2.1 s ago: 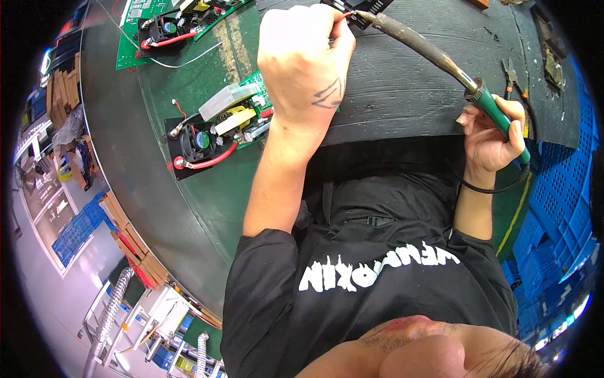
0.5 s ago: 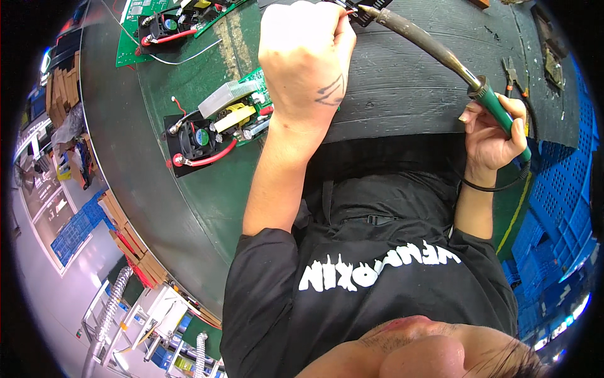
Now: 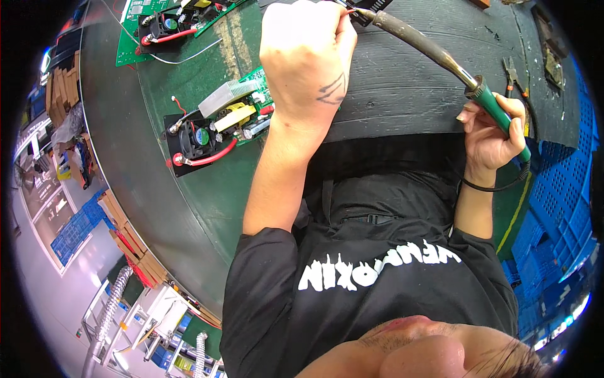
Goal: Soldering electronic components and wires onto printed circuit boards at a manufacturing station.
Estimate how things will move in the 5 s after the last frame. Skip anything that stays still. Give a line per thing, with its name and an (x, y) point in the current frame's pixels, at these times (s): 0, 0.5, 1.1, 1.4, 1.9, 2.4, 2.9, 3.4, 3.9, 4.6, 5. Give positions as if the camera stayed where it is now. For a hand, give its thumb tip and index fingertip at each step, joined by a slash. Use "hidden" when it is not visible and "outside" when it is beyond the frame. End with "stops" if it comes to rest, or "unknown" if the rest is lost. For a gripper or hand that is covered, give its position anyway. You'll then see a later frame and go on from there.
silver solder wire: (156, 58) (156, 58) (156, 58) (156, 58) (156, 58) (156, 58) (156, 58) (156, 58) (156, 58) (134, 52) (221, 21)
thin red lead wire: (349, 11) (350, 11) (350, 11) (350, 11) (350, 11) (349, 12) (349, 12) (344, 13) (346, 29) (338, 27) (338, 27)

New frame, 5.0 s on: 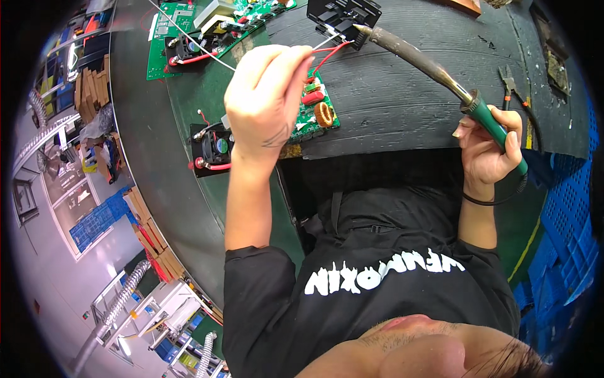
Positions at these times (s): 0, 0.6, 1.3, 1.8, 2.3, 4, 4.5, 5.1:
silver solder wire: (225, 64) (241, 60) (240, 65) (186, 87) (210, 41) stops
thin red lead wire: (329, 55) (329, 55) (329, 55) (329, 55) (329, 55) (333, 44) (336, 42) (338, 41)
left hand: (306, 58)/(305, 49) (320, 60)/(317, 49) (318, 59)/(315, 50) (248, 78)/(244, 76) (330, 62)/(318, 51) (327, 52)/(326, 49) (335, 50)/(331, 49) (336, 49)/(330, 48)

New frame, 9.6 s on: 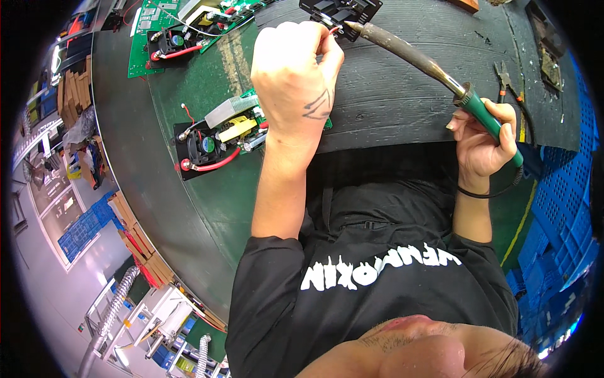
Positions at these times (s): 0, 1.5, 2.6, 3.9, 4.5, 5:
green-handled soldering iron: (449, 81) (444, 82) (446, 76) (459, 86) (452, 92) (451, 94)
silver solder wire: (198, 30) (198, 30) (198, 30) (219, 64) (228, 58) (230, 57)
thin red lead wire: (333, 30) (335, 29) (335, 49) stops
left hand: (330, 38)/(325, 40) (332, 38)/(325, 37) (303, 72)/(305, 57) (311, 75)/(309, 58) (321, 75)/(324, 59) (323, 73)/(326, 58)
right hand: (510, 127)/(487, 99) (503, 124)/(482, 101) (512, 128)/(488, 99) (519, 143)/(500, 112) (511, 139)/(491, 113) (507, 138)/(488, 114)

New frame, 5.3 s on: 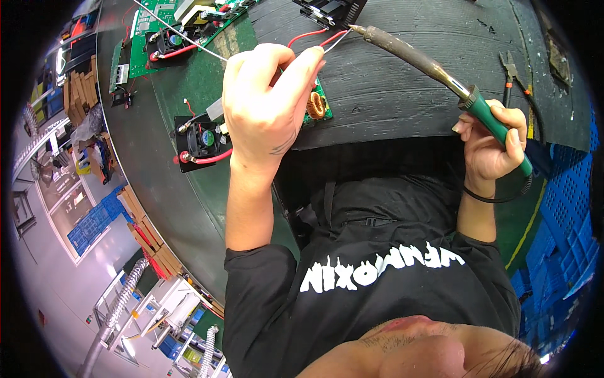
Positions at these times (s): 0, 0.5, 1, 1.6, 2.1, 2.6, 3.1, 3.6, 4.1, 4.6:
green-handled soldering iron: (454, 85) (453, 85) (454, 84) (454, 85) (458, 77) (459, 79) (460, 78) (460, 79) (456, 77) (445, 75)
silver solder wire: (218, 57) (219, 55) (216, 58) (172, 76) (203, 25) stops
thin red lead wire: (329, 41) (329, 41) (329, 41) (329, 41) (329, 41) (343, 39) (343, 58) (320, 29) (321, 23) (322, 23)
left hand: (317, 67)/(318, 52) (317, 65)/(317, 52) (314, 68)/(314, 52) (259, 67)/(254, 53) (311, 54)/(302, 41) (335, 49)/(332, 43) (332, 59)/(330, 53) (313, 42)/(312, 37) (316, 32)/(312, 30) (312, 32)/(313, 28)

